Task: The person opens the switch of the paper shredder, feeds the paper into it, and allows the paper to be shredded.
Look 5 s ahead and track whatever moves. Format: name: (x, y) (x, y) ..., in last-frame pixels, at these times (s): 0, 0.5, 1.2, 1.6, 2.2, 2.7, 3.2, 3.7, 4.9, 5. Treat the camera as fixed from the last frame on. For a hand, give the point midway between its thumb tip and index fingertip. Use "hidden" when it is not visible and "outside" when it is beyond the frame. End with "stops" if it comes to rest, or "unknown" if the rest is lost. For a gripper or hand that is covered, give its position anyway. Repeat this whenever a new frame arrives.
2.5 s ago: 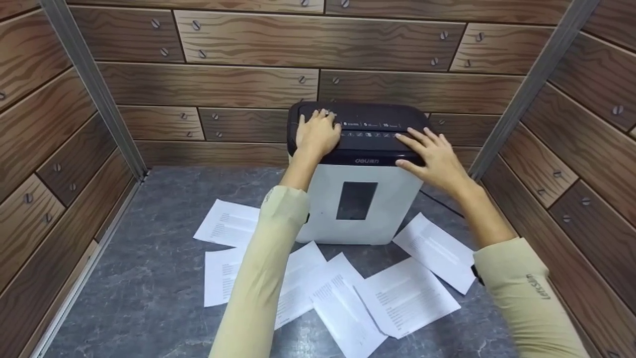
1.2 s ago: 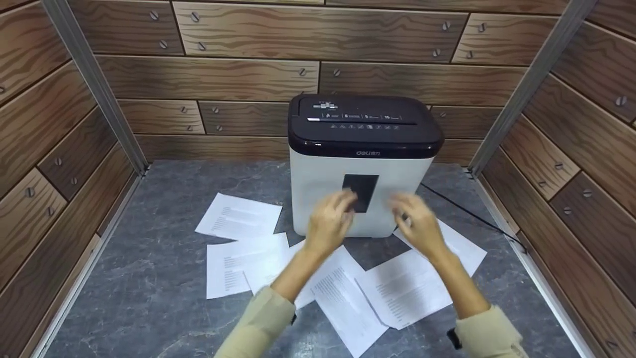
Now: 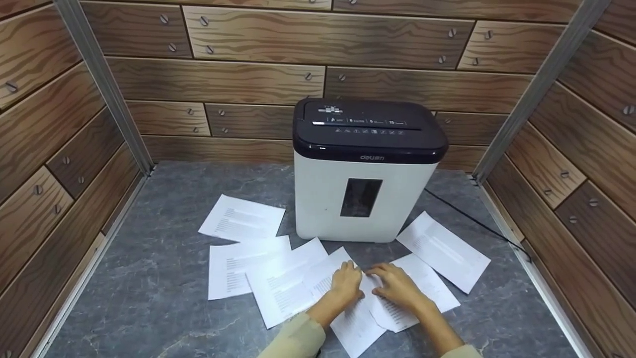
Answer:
white printed paper sheet: (408, 294) (388, 297) (373, 259) (370, 246) (366, 241) (370, 230) (371, 220) (382, 198) (401, 111) (400, 111)
left hand: (367, 285) (363, 266) (351, 247) (341, 241) (332, 236) (333, 228) (331, 216) (338, 192) (348, 121) (348, 120)
right hand: (377, 282) (382, 268) (406, 235) (423, 243) (418, 241) (424, 233) (429, 223) (448, 196) (470, 115) (468, 115)

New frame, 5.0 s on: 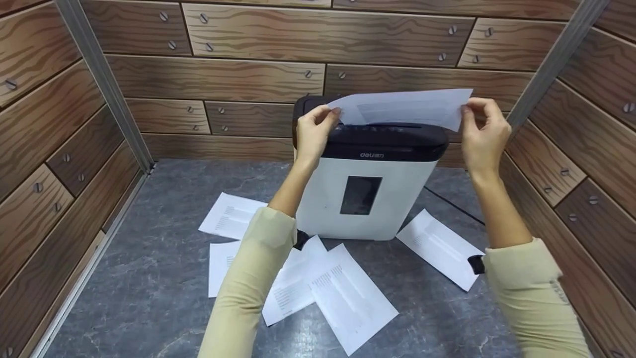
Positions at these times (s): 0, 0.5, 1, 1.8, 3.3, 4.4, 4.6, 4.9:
white printed paper sheet: (399, 108) (399, 111) (390, 115) (376, 116) (371, 120) hidden hidden hidden
left hand: (348, 118) (343, 112) (336, 122) (332, 129) unknown
right hand: (468, 112) (463, 114) (452, 115) (433, 121) (424, 154) stops

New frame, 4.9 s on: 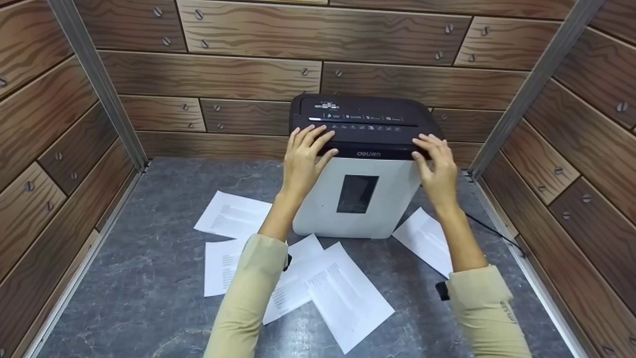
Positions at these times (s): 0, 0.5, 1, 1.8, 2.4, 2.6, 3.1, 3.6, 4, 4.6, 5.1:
white printed paper sheet: (348, 296) (348, 296) (348, 296) (348, 296) (348, 296) (348, 296) (346, 297) (348, 298) (352, 284) (359, 251) (355, 247)
left hand: (344, 148) (344, 148) (344, 148) (344, 148) (336, 174) (338, 209) (330, 262) (329, 257) (335, 248) (332, 225) (330, 223)

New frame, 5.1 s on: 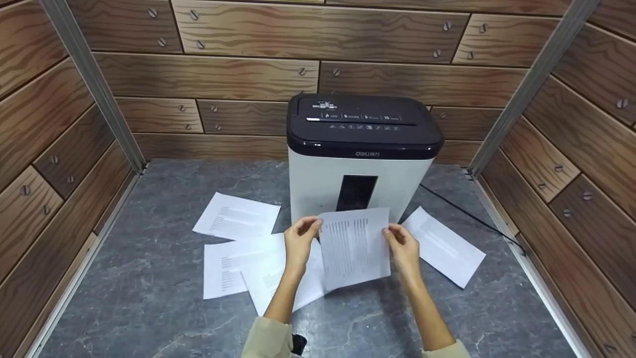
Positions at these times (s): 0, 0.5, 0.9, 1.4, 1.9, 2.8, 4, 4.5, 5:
white printed paper sheet: (355, 248) (345, 234) (345, 233) (346, 227) (349, 219) (365, 182) (384, 101) (378, 90) (374, 91)
left hand: (329, 223) (318, 218) (318, 218) (316, 216) (314, 207) (324, 171) (328, 95) (320, 85) (321, 89)
right hand: (393, 232) (390, 243) (392, 243) (393, 243) (397, 235) (424, 197) (455, 111) (448, 93) (443, 97)

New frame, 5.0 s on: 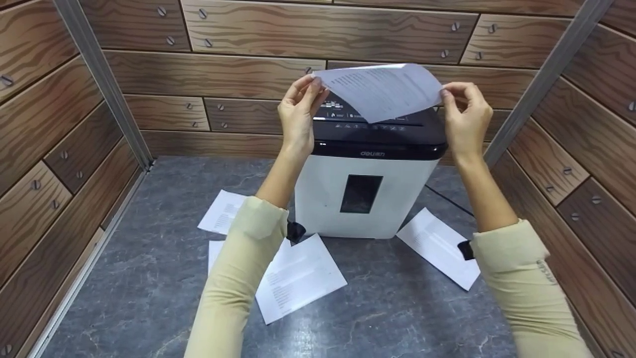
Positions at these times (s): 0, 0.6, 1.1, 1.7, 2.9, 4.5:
white printed paper sheet: (381, 91) (371, 104) (369, 108) (365, 117) (365, 117) hidden
left hand: (327, 88) (325, 104) (325, 109) (328, 137) (338, 150) unknown
right hand: (450, 98) (434, 115) (432, 120) (427, 146) (421, 154) unknown

